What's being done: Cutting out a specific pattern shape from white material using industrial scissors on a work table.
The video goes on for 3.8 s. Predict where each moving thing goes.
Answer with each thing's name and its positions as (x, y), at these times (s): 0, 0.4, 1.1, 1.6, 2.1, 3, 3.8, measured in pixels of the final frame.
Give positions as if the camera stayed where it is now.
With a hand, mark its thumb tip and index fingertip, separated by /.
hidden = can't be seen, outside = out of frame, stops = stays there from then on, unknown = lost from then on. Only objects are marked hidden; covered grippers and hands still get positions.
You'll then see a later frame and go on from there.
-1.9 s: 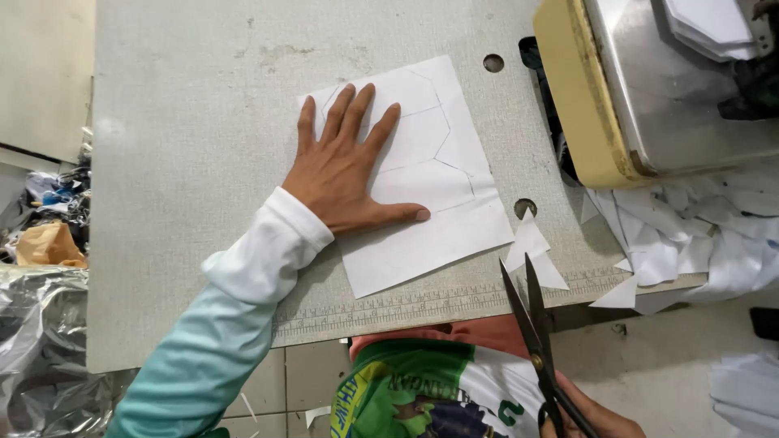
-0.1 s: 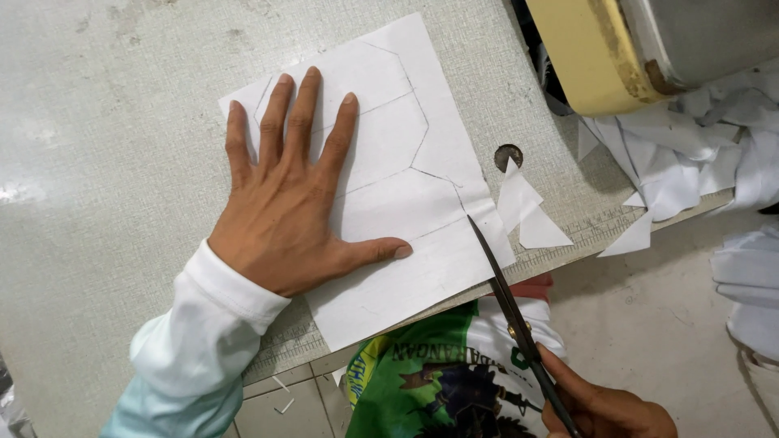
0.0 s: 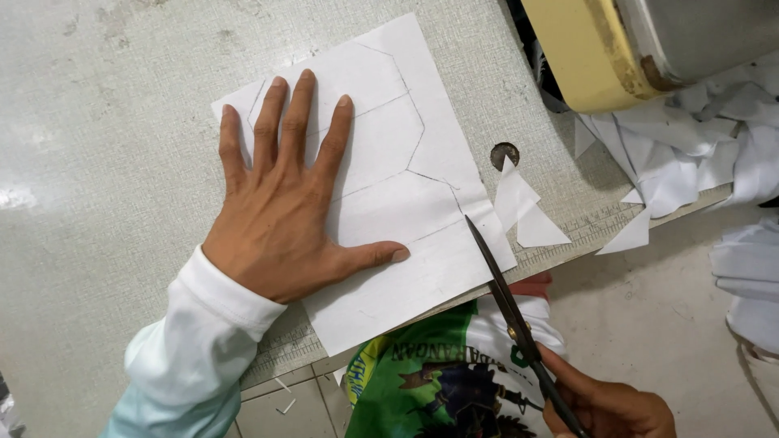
large black scissors: (519, 328) (517, 324) (513, 318) (509, 317) (507, 310) (502, 312) (499, 312)
white sheet with pencil pattern: (368, 191) (367, 192) (370, 196) (369, 197) (371, 200) (374, 206) (359, 214)
left hand: (406, 260)/(349, 100) (409, 264)/(348, 102) (410, 270)/(353, 105) (410, 272)/(353, 108) (412, 277)/(357, 110) (411, 290)/(361, 121) (380, 305)/(362, 128)

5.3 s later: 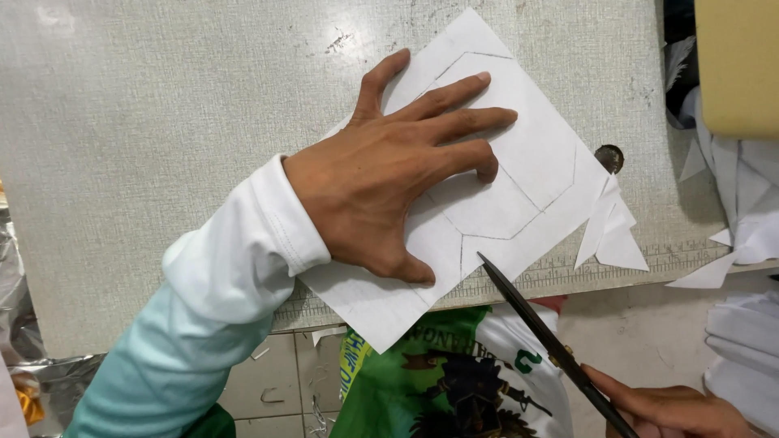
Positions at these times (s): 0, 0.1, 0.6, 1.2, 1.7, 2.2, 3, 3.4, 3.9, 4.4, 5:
large black scissors: (557, 352) (558, 349) (553, 347) (555, 348) (559, 345) (563, 345) (564, 336) (546, 327) (549, 330) (544, 325) (538, 316)
left hand: (414, 288)/(476, 184) (416, 291)/(476, 186) (424, 302)/(479, 191) (421, 299)/(479, 201) (426, 303)/(509, 166) (427, 313)/(519, 148) (443, 267)/(492, 158) (400, 231)/(460, 150) (399, 232)/(461, 152) (397, 236)/(462, 156) (399, 239)/(462, 158)
right hand: outside/(591, 365) (653, 427)/(595, 362) (631, 396)/(584, 359) outside/(590, 361) (640, 428)/(596, 359) outside/(598, 361) (636, 437)/(603, 350) (638, 412)/(582, 336) (620, 411)/(588, 339) (632, 391)/(579, 336) (619, 405)/(574, 324)

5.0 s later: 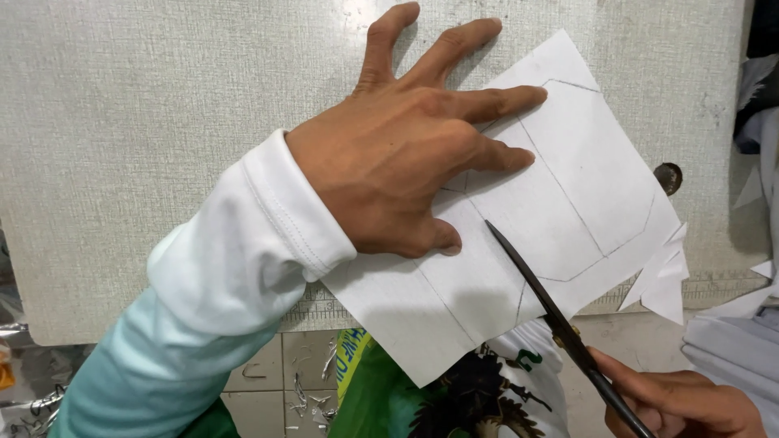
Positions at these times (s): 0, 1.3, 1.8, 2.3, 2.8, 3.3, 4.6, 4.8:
large black scissors: (562, 328) (555, 322) (555, 317) (550, 310) (525, 287) (507, 257) outside (718, 119)
white sheet with pencil pattern: (494, 214) (493, 213) (497, 215) (498, 214) (502, 220) (502, 238) (410, 175) outside
left hand: (442, 244)/(524, 164) (440, 246)/(516, 169) (436, 242)/(516, 170) (440, 251)/(520, 167) (443, 261)/(564, 102) (440, 276)/(595, 41) (422, 130)/(375, 93) outside
right hand: (646, 430)/(599, 340) (647, 409)/(595, 328) (627, 422)/(594, 318) (600, 415)/(582, 310) (570, 389)/(549, 295) (549, 354)/(529, 269) (708, 299)/outside (652, 276)/(729, 155)

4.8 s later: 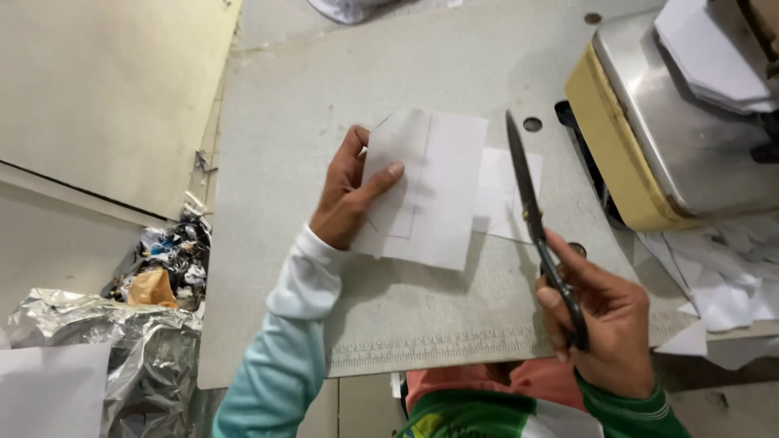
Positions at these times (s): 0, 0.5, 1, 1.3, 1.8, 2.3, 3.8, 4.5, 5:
large black scissors: (533, 217) (515, 237) (520, 236) (521, 236) (521, 235) (512, 239) (523, 263) stops
white sheet with pencil pattern: (421, 189) (374, 117) (412, 131) (412, 134) (406, 126) (366, 112) (419, 146) stops
left hand: (399, 167)/(374, 157) (372, 143)/(386, 142) (411, 172)/(411, 168) (415, 172)/(421, 173) (414, 170)/(415, 171) (383, 163)/(389, 162) (442, 199)/(461, 216) (446, 199)/(460, 208) (444, 200)/(461, 216)
right hand: (539, 296)/(553, 231) (517, 316)/(535, 250) (521, 315)/(540, 253) (522, 312)/(540, 253) (524, 313)/(542, 253) (513, 320)/(534, 256) (539, 360)/(542, 281) (544, 363)/(544, 278) (542, 369)/(540, 280)

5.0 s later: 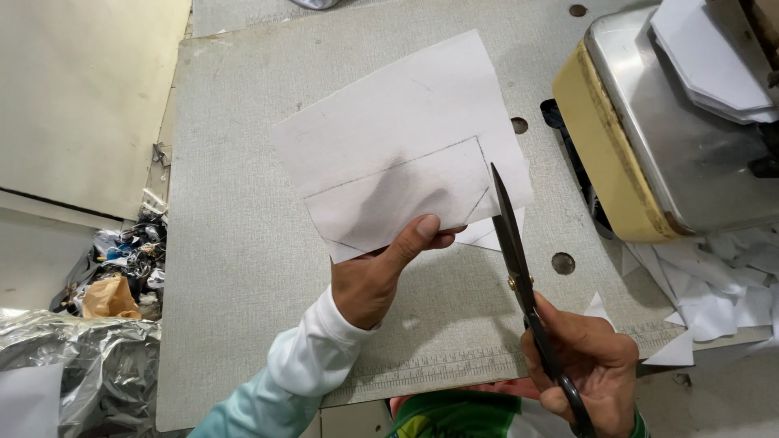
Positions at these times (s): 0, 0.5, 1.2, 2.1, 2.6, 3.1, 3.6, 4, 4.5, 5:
white sheet with pencil pattern: (402, 148) (406, 152) (404, 151) (409, 151) (407, 149) (407, 152) (412, 161) (411, 163) (412, 162) (416, 170)
left hand: (434, 217)/(451, 231) (438, 222)/(455, 237) (437, 222)/(452, 236) (443, 225)/(445, 218) (442, 224)/(455, 234) (438, 228)/(463, 236) (442, 230)/(467, 238) (447, 232)/(461, 240) (444, 230)/(466, 236) (453, 235)/(471, 241)
right hand: (544, 400)/(536, 297) (546, 396)/(543, 297) (535, 385)/(548, 297) (534, 382)/(549, 297) (533, 382)/(546, 300) (535, 380)/(547, 296) (531, 375)/(547, 299) (529, 373)/(547, 296) (529, 374)/(547, 298) (538, 373)/(550, 295)

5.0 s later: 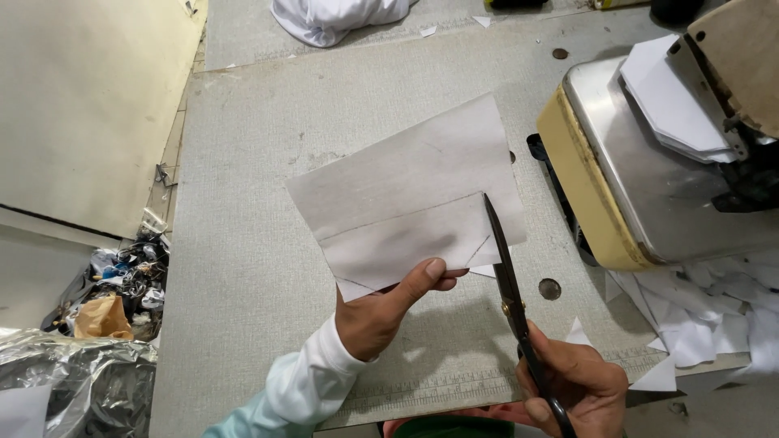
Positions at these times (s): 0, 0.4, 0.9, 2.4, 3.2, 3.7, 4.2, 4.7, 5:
large black scissors: (512, 308) (512, 308) (513, 307) (517, 297) (490, 314) (524, 299) (479, 328) (493, 325) (489, 329)
white sheet with pencil pattern: (409, 201) (410, 203) (411, 202) (424, 215) (358, 158) (337, 156) (360, 158) (374, 156) (365, 165)
left hand: (442, 262)/(460, 268) (442, 267)/(453, 261) (438, 261)/(466, 272) (448, 274)/(473, 289) (362, 206)/(314, 158) (353, 203)/(313, 157) (348, 205)/(310, 173) (390, 232)/(330, 178) (381, 222)/(318, 173)
right hand: (524, 397)/(535, 320) (519, 395)/(534, 321) (518, 395)/(535, 321) (520, 387)/(537, 314) (520, 407)/(517, 328) (567, 400)/(538, 314) (527, 422)/(499, 337) (536, 406)/(518, 335) (531, 410)/(518, 340)

